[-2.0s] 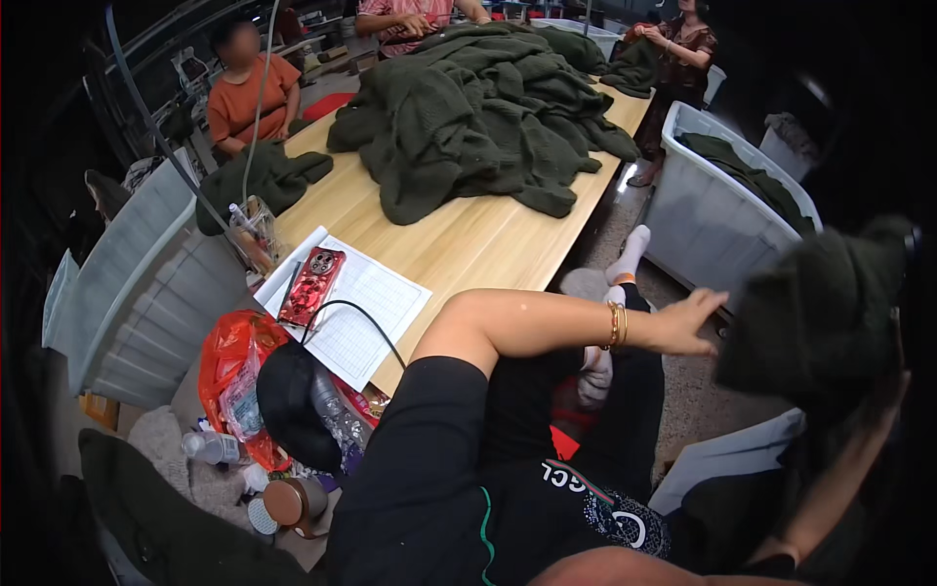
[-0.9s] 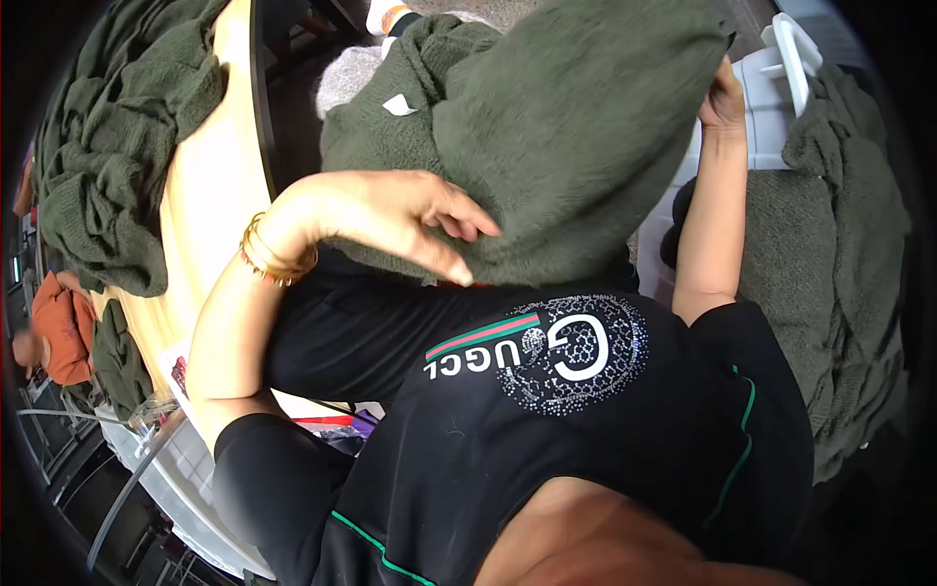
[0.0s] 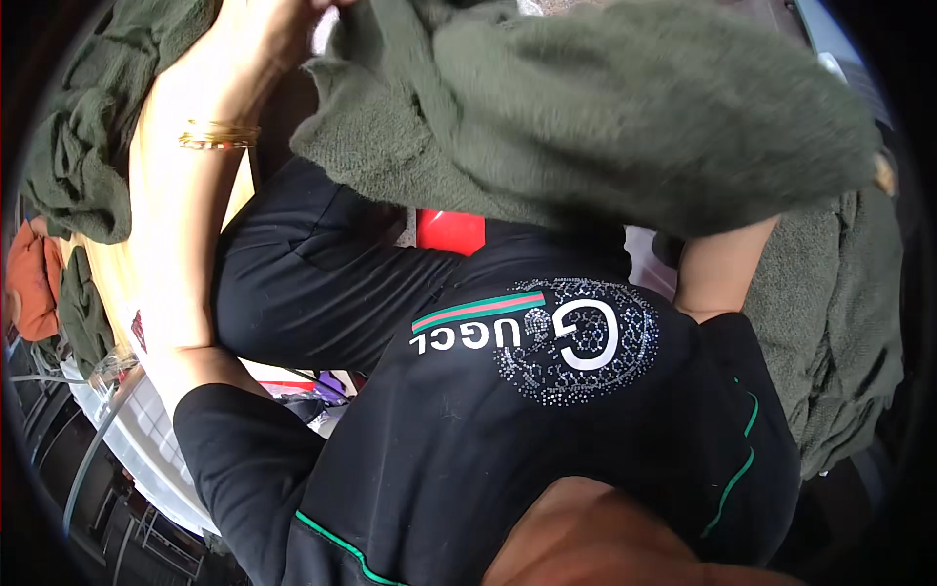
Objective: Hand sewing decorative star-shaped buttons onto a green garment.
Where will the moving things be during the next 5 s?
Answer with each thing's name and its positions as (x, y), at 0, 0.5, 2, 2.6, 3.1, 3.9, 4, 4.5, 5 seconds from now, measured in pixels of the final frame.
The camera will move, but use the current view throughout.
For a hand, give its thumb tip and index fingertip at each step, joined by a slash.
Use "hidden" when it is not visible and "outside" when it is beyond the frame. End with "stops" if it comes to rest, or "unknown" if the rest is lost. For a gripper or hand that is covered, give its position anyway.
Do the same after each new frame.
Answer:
green knit cardigan with jeweled buttons: (571, 117) (519, 68) (529, 92) (459, 125) (485, 93) (395, 98) (308, 46) (172, 40) outside
black thread snips: hidden hidden (847, 270) (534, 86) (647, 41) (513, 3) hidden hidden hidden
left hand: outside (440, 47)/(450, 7) (230, 29)/(237, 11) (374, 46)/(393, 19) (511, 215)/(542, 196) unknown

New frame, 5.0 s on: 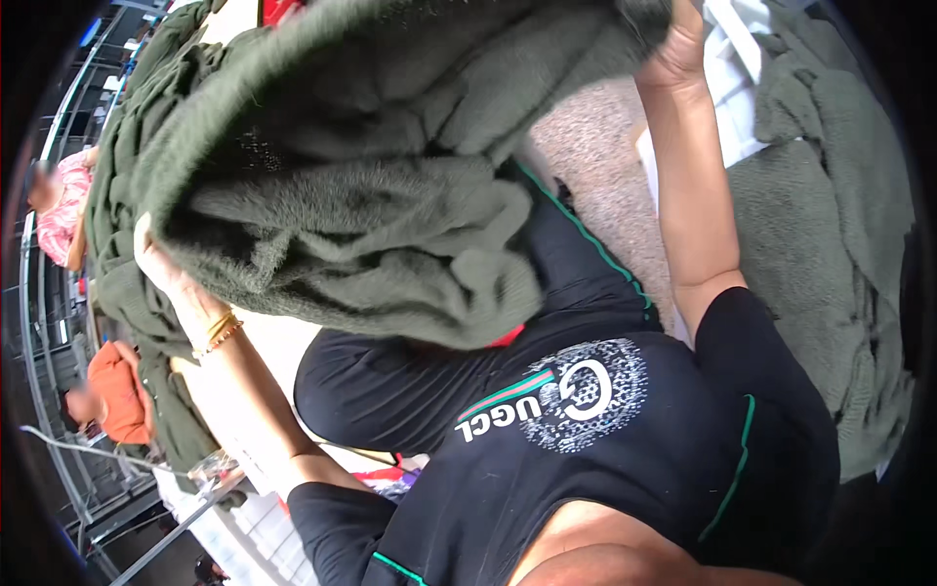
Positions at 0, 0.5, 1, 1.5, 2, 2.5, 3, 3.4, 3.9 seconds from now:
green knit cardigan with jeweled buttons: (373, 176) (420, 234) (419, 251) (415, 245) (405, 233) (398, 233) (400, 247) (406, 252) (406, 254)
black thread snips: hidden (492, 92) (482, 107) (474, 120) (466, 133) (473, 137) (473, 149) (481, 146) (484, 162)
left hand: (155, 207)/(165, 177) (382, 186)/(393, 169) (386, 184)/(403, 184) (382, 172)/(383, 187) (386, 180)/(359, 166) (346, 171)/(346, 157) (355, 180)/(369, 174) (362, 184)/(374, 178) (353, 189)/(360, 190)
right hand: outside (485, 114)/(502, 134) (434, 127)/(464, 152) (422, 118)/(442, 138) (442, 167)/(456, 168) (453, 174)/(451, 172) (452, 185)/(451, 178) (460, 182)/(455, 168) (462, 195)/(455, 179)

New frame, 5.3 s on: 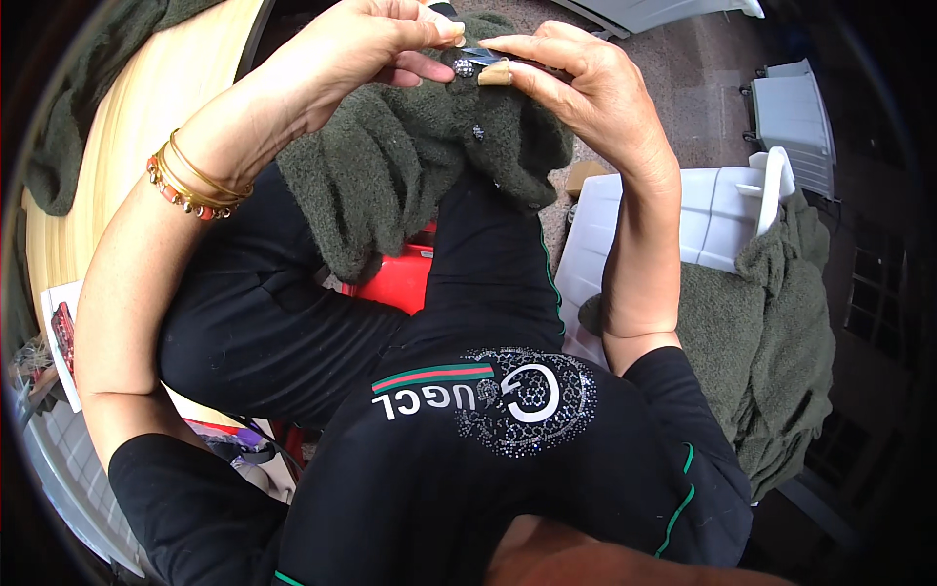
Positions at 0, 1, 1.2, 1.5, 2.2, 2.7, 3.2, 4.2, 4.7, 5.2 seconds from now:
green knit cardigan with jeweled buttons: (410, 154) (422, 163) (417, 166) (424, 142) (437, 144) (432, 151) (443, 154) (434, 155) (439, 160) (430, 156)
black thread snips: (495, 57) (498, 70) (537, 63) (574, 58) (584, 52) (592, 63) (600, 79) (557, 114) (558, 120) (559, 103)
left hand: (446, 23)/(454, 39) (452, 37)/(459, 50) (449, 29)/(455, 40) (446, 34)/(458, 33) (509, 94)/(530, 62) (496, 93)/(520, 79) (499, 95)/(507, 90) (497, 77)/(501, 78) (501, 84)/(503, 88) (484, 15)/(489, 19)
right hand: (508, 70)/(494, 43) (519, 80)/(524, 55) (485, 77)/(502, 45) (537, 56)/(534, 61) (561, 52)/(554, 71) (552, 49)/(507, 36) (575, 60)/(574, 42) (570, 130)/(554, 85) (572, 135)/(563, 108) (521, 111)/(523, 87)

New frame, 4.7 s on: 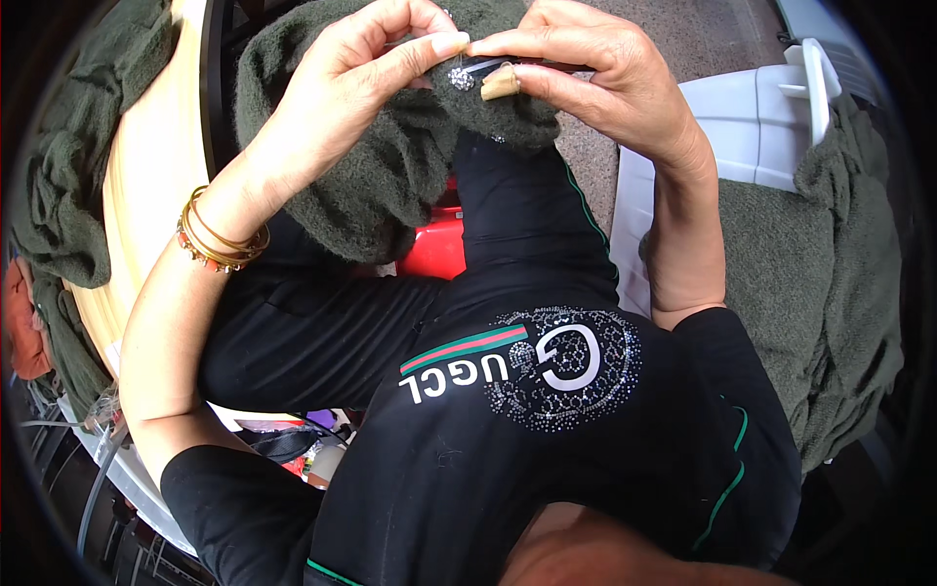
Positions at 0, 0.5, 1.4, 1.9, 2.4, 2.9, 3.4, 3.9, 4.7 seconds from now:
green knit cardigan with jeweled buttons: (392, 146) (405, 136) (412, 128) (403, 130) (399, 130) (386, 142) (391, 142) (395, 140) (394, 130)
black thread snips: (505, 63) (528, 39) outside outside outside (532, 30) (527, 44) stops
left hand: (440, 42)/(449, 44) outside (471, 65)/(466, 38) (449, 47)/(447, 42) (421, 8)/(447, 11) (432, 11)/(451, 23) (431, 14)/(448, 22) (431, 16)/(449, 25) (437, 14)/(463, 22)
right hand: (531, 74)/(502, 48) (486, 61)/(484, 33) outside/(515, 6) outside/(520, 11) outside (529, 47)/(498, 19) (535, 64)/(499, 32) (548, 58)/(499, 28) (548, 56)/(495, 25)

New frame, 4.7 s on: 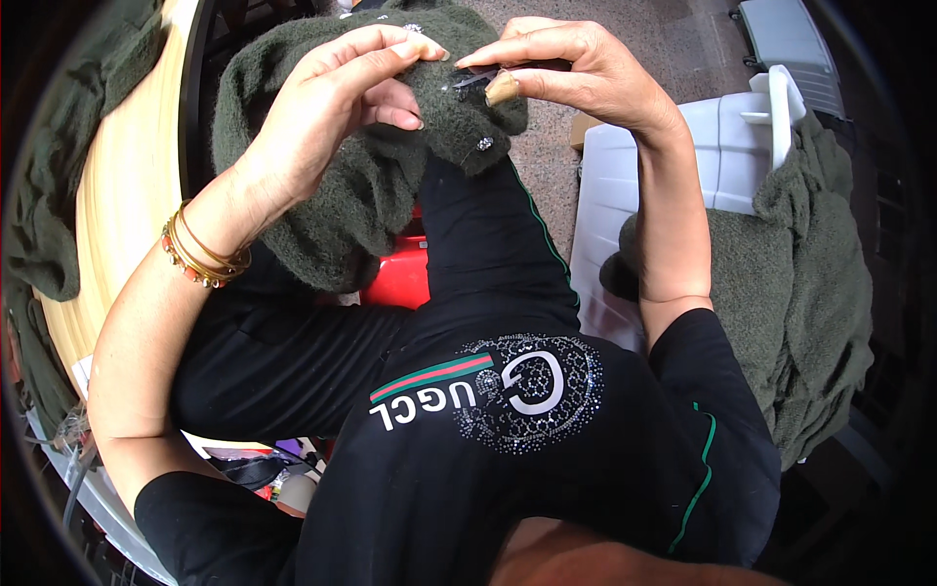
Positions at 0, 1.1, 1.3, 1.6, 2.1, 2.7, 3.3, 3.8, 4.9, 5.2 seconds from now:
black thread snips: (498, 72) (478, 69) (473, 69) (475, 55) (475, 70) (479, 73) (473, 75) (468, 85) (498, 49) (505, 47)
left hand: (416, 45)/(439, 53) (406, 44)/(420, 45) (400, 41)/(416, 43) (396, 36)/(411, 36) (404, 43)/(418, 44) (403, 45)/(418, 47) (394, 42)/(410, 44) (399, 52)/(414, 54) (407, 72)/(399, 50) (434, 102)/(422, 77)
right hand: (520, 90)/(472, 58) (501, 84)/(460, 54) (499, 90)/(459, 55) (493, 72)/(465, 31) (500, 96)/(465, 64) (507, 97)/(471, 67) (491, 90)/(456, 53) (492, 103)/(455, 73) (465, 70)/(449, 74) (474, 67)/(464, 73)

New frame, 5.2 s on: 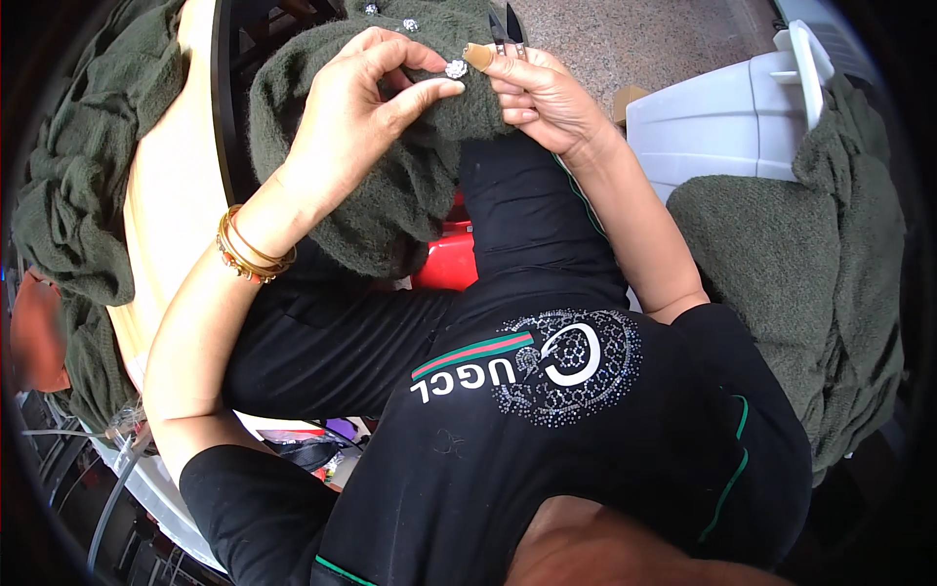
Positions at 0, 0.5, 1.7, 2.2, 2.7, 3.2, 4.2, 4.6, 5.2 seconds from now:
green knit cardigan with jeweled buttons: (395, 161) (389, 161) (381, 162) (373, 143) (415, 112) (151, 153) (75, 200) stops
black thread snips: (508, 32) (494, 35) (479, 81) (526, 61) (552, 82) (605, 68) outside hidden hidden
left hand: (448, 93)/(434, 72) (445, 76)/(438, 71) (435, 65)/(438, 68) (406, 48)/(379, 24) (375, 79)/(376, 44) unknown
right hand: (482, 55)/(475, 62) (476, 59)/(458, 61) (495, 89)/(476, 64) (518, 72)/(497, 46) (562, 95)/(547, 78) (620, 85)/(610, 71) outside unknown

